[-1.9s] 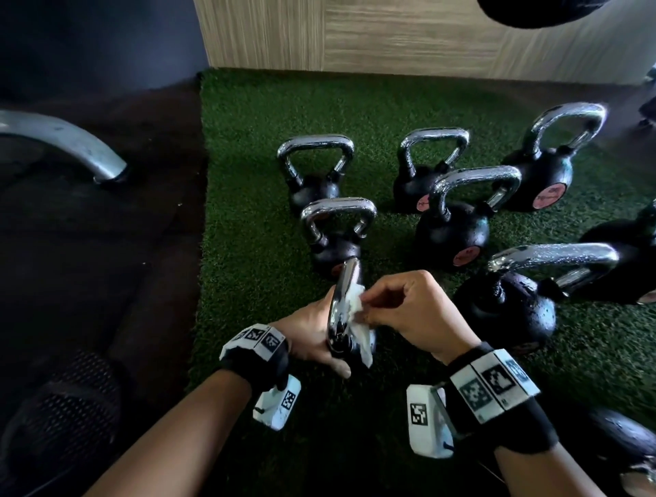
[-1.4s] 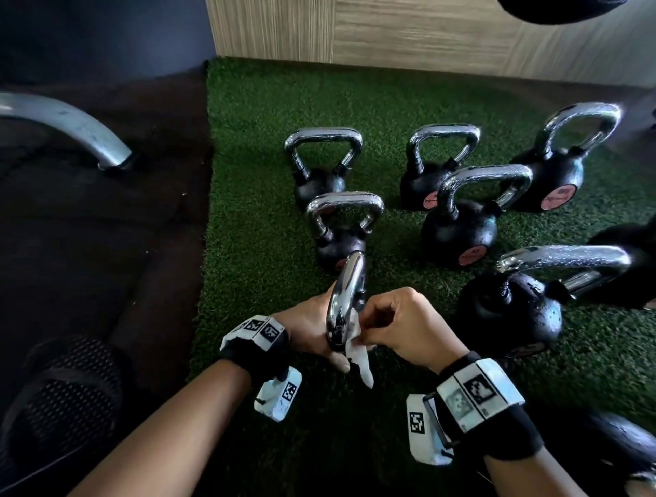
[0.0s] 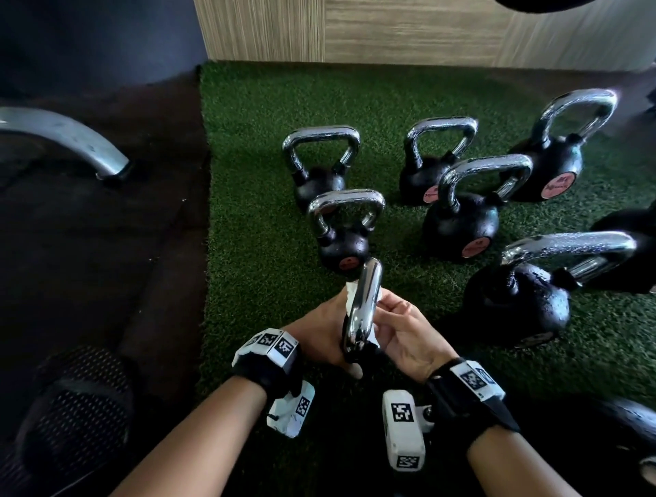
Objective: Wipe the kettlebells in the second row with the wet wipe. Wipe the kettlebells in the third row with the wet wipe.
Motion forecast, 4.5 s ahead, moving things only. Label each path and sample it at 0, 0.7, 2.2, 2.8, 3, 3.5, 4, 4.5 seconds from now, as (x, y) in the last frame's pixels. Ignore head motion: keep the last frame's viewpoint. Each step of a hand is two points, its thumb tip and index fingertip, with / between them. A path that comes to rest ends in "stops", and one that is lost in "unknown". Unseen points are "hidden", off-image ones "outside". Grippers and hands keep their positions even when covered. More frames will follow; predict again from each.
white wet wipe: (353, 299) (385, 276) (410, 322) (376, 200) (377, 189) (373, 175) (350, 193) (363, 198)
black kettlebell with chrome handle: (361, 318) (365, 320) (366, 324) (368, 295) stops
left hand: (360, 375)/(374, 299) (362, 378)/(368, 277) (340, 324)/(374, 271) (336, 256)/(315, 225) (346, 252)/(329, 238) stops
right hand: (365, 308)/(358, 292) (373, 286)/(385, 286) (412, 309)/(399, 300) (371, 195)/(360, 179) (371, 186)/(362, 171) (365, 163)/(359, 168) (347, 182)/(337, 178) (365, 192)/(370, 194)

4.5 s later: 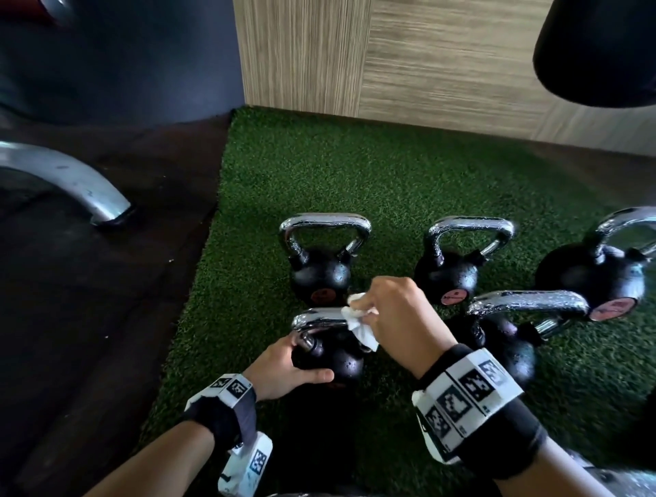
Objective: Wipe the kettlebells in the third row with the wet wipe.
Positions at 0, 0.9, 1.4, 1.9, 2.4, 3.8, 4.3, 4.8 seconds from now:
white wet wipe: (360, 323) (373, 354) (390, 348) (346, 295) (344, 318) (306, 352) (321, 317) (323, 312)
black kettlebell with chrome handle: (329, 346) (334, 346) (341, 352) (341, 352) (338, 353) (338, 345) (336, 339) (335, 337)
left hand: (331, 375)/(316, 341) (332, 376)/(318, 338) (311, 265)/(327, 258) (339, 290)/(348, 294) (341, 315)/(354, 295) (302, 347)/(300, 348) (324, 308)/(316, 304) (325, 308)/(323, 298)
right hand: (363, 314)/(370, 319) (379, 349)/(382, 347) (388, 348)/(383, 326) (353, 287)/(375, 277) (371, 363)/(372, 335) (356, 363)/(359, 347) (360, 375)/(350, 373) (346, 347)/(346, 328)

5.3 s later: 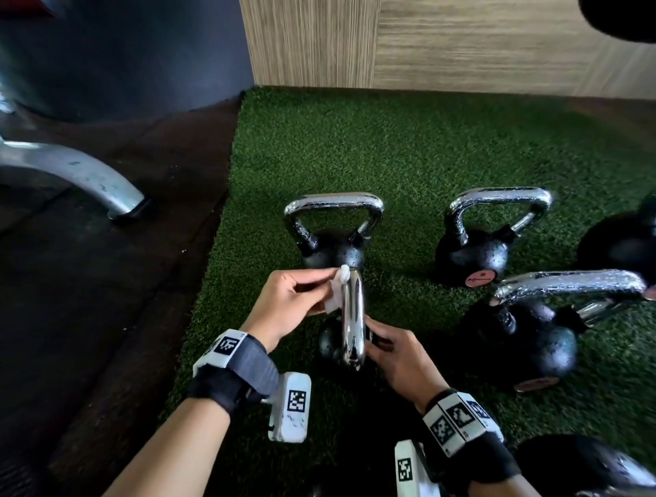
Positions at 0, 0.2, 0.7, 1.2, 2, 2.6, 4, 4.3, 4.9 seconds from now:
white wet wipe: (337, 289) (336, 291) (336, 340) (332, 372) (327, 274) (376, 290) (340, 304) (338, 326) (345, 341)
black kettlebell with chrome handle: (348, 326) (347, 325) (353, 326) (350, 327) (348, 345) (351, 332) (339, 317) (334, 315) (339, 317)
left hand: (332, 288)/(341, 270) (332, 290)/(338, 272) (338, 339)/(340, 329) (339, 368)/(338, 358) (314, 271)/(318, 274) (359, 399)/(337, 299) (347, 366)/(356, 310) (348, 366)/(365, 326) (347, 377)/(358, 318)
right hand: (353, 340)/(357, 317) (354, 338)/(356, 314) (354, 339)/(357, 317) (351, 340)/(357, 317) (313, 292)/(319, 247) (373, 286)/(369, 283) (339, 314)/(337, 297) (326, 333)/(335, 318) (347, 343)/(329, 332)

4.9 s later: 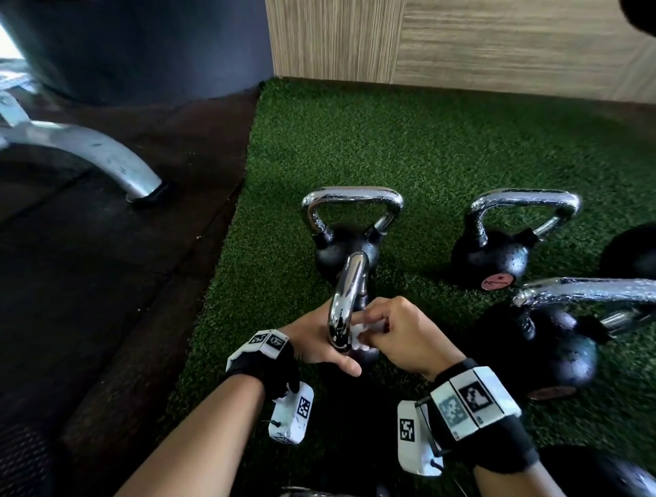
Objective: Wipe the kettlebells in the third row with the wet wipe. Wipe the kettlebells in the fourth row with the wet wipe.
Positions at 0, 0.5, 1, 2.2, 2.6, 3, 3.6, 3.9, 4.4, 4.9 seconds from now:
white wet wipe: (359, 335) (364, 340) (366, 308) (350, 296) (381, 288) (393, 330) (411, 233) (413, 184) (383, 179) (372, 192)
black kettlebell with chrome handle: (352, 312) (354, 319) (356, 321) (361, 324) (360, 320) (354, 336) stops
left hand: (358, 371)/(371, 314) (360, 382)/(365, 326) (358, 380)/(374, 312) (358, 387)/(364, 312) (376, 358)/(364, 274) (333, 327)/(374, 284) (344, 261)/(350, 253) (374, 277)/(372, 215) (364, 275)/(369, 226) (365, 275)/(365, 231)
right hand: (360, 337)/(343, 326) (355, 347)/(344, 333) (361, 323)/(359, 305) (365, 297)/(373, 307) (385, 292)/(361, 260) (383, 316)/(399, 306) (398, 231)/(390, 234) (402, 193)/(394, 182) (379, 176)/(374, 156) (375, 191)/(368, 194)

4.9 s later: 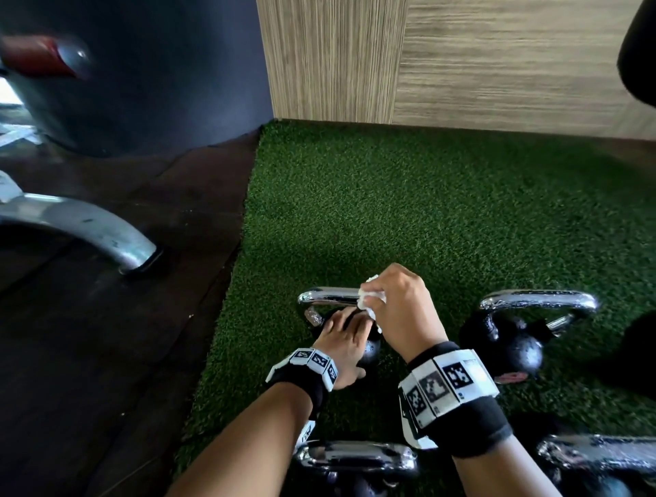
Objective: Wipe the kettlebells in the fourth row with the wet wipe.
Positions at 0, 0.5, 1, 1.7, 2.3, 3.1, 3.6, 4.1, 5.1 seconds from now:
white wet wipe: (369, 299) (386, 299) (408, 326) (411, 341) (353, 302) (351, 306) (307, 296) (297, 302) (338, 304)
black kettlebell with chrome handle: (341, 326) (343, 325) (347, 327) (347, 326) (351, 342) (351, 330) (349, 331) (348, 330) (355, 327)
left hand: (365, 371)/(364, 317) (365, 369)/(370, 309) (361, 362)/(373, 308) (358, 355)/(372, 309) (338, 272)/(360, 294) (351, 298)/(361, 283) (296, 291)/(310, 278) (288, 307)/(298, 286) (337, 298)/(330, 312)
right hand: (373, 298)/(365, 301) (403, 303)/(384, 298) (411, 309)/(403, 300) (405, 333)/(400, 327) (349, 302)/(369, 275) (361, 338)/(371, 322) (362, 335)/(374, 324) (363, 333)/(374, 323) (392, 378)/(384, 358)

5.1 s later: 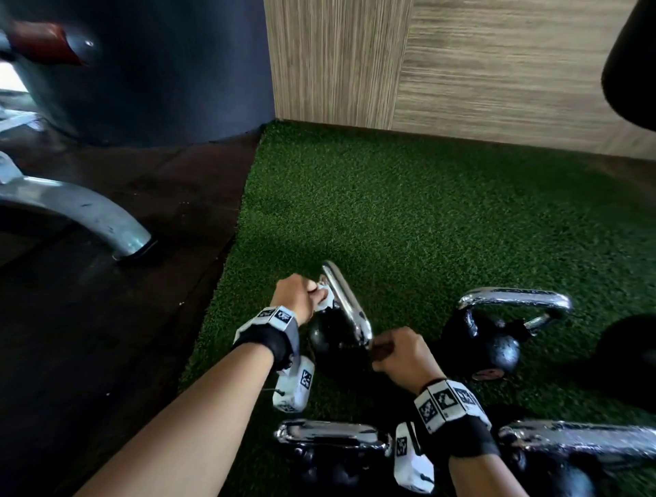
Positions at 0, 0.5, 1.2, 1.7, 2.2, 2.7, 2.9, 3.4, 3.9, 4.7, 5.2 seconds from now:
white wet wipe: (325, 295) (324, 298) (334, 270) (333, 288) (322, 325) (319, 358) (321, 358) (319, 284) (351, 266) (355, 293) (358, 278)
left hand: (324, 290)/(317, 303) (333, 296)/(340, 298) (333, 266)/(337, 264) (333, 284)/(334, 281) (320, 324)/(325, 319) (324, 355)/(331, 344) (318, 354)/(327, 346) (316, 291)/(313, 277) (309, 300)/(329, 274) (347, 364)/(342, 304) (346, 354)/(340, 324)
right hand: (374, 369)/(368, 350) (337, 331)/(343, 310) (331, 329)/(341, 304) (330, 332)/(336, 312) (332, 331)/(337, 315) (334, 332)/(340, 310) (333, 331)/(339, 312) (332, 291)/(326, 261) (362, 265)/(361, 253) (357, 284)/(350, 293) (362, 276)/(360, 267)

